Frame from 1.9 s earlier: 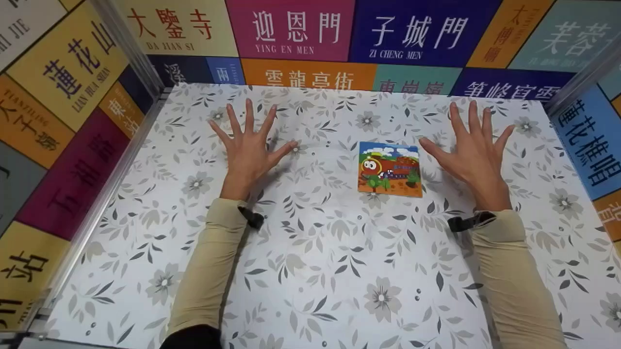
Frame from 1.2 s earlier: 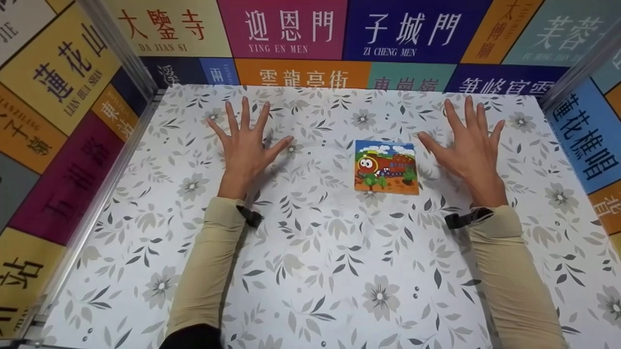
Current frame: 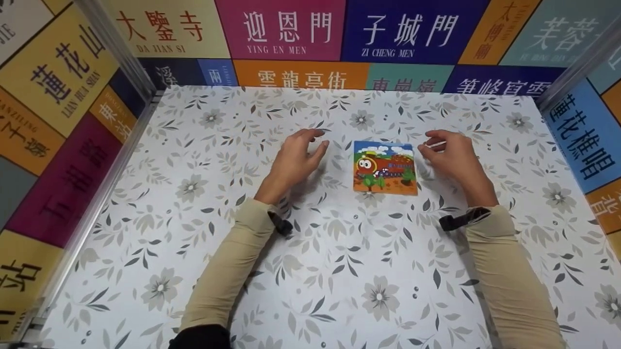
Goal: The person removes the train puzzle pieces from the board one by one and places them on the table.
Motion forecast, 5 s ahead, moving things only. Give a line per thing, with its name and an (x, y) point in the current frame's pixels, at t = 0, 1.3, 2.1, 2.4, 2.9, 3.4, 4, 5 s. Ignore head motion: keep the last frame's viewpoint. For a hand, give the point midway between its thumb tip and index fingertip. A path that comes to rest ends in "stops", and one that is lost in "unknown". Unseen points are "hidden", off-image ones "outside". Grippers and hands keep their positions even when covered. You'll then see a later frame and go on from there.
left hand: (332, 134) (393, 148) (398, 150) (398, 150) (397, 150) (400, 152) stops
right hand: (428, 136) (412, 147) stops

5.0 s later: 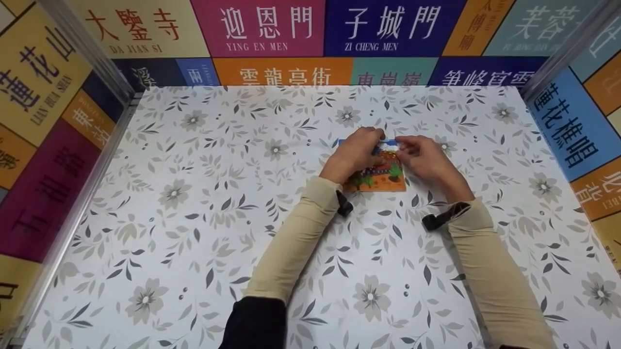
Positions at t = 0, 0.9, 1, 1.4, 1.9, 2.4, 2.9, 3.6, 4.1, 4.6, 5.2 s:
puzzle piece with cloud and red tab: (389, 147) (390, 146) (389, 146) (388, 145) (379, 135) (364, 130) (339, 135) (324, 148) (324, 148) (325, 149) hidden
left hand: (390, 147) (391, 144) (392, 144) (392, 142) (382, 130) (367, 126) (343, 130) (329, 143) (328, 144) (330, 142) (363, 148)

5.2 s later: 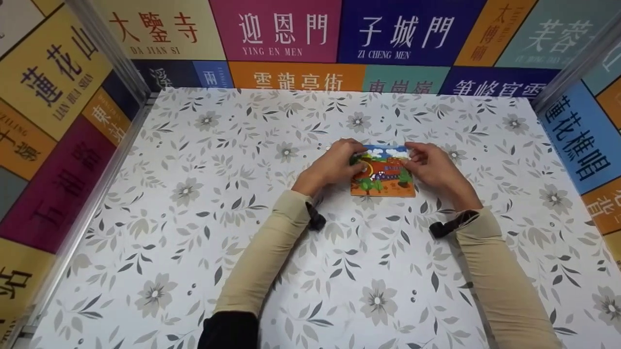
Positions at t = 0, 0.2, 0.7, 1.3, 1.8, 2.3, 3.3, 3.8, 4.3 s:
puzzle piece with blue sky between clouds: (379, 153) (379, 153) (379, 153) (379, 153) (379, 153) (379, 153) (380, 151) (382, 150) (363, 142)
left hand: (373, 154) (376, 154) (377, 153) (382, 156) (382, 154) (381, 153) (383, 151) (385, 148) (369, 140)

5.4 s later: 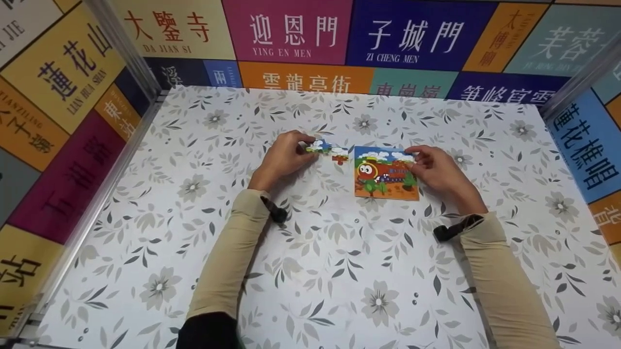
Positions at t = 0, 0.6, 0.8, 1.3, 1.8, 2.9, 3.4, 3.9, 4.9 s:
left hand: (323, 145) (322, 149) (322, 149) (322, 147) (347, 149) (372, 155) stops

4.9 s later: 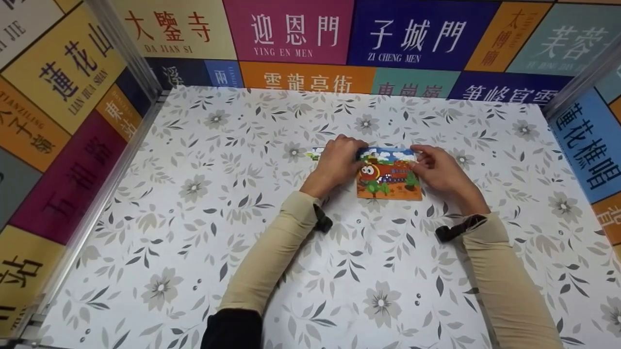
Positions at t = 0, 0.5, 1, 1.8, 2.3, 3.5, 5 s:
puzzle piece with cloud and green train top: (369, 155) (367, 152) (353, 146) (315, 149) (303, 152) stops
left hand: (373, 151) (370, 147) (355, 141) (316, 142) (304, 147) (304, 148) (403, 169)

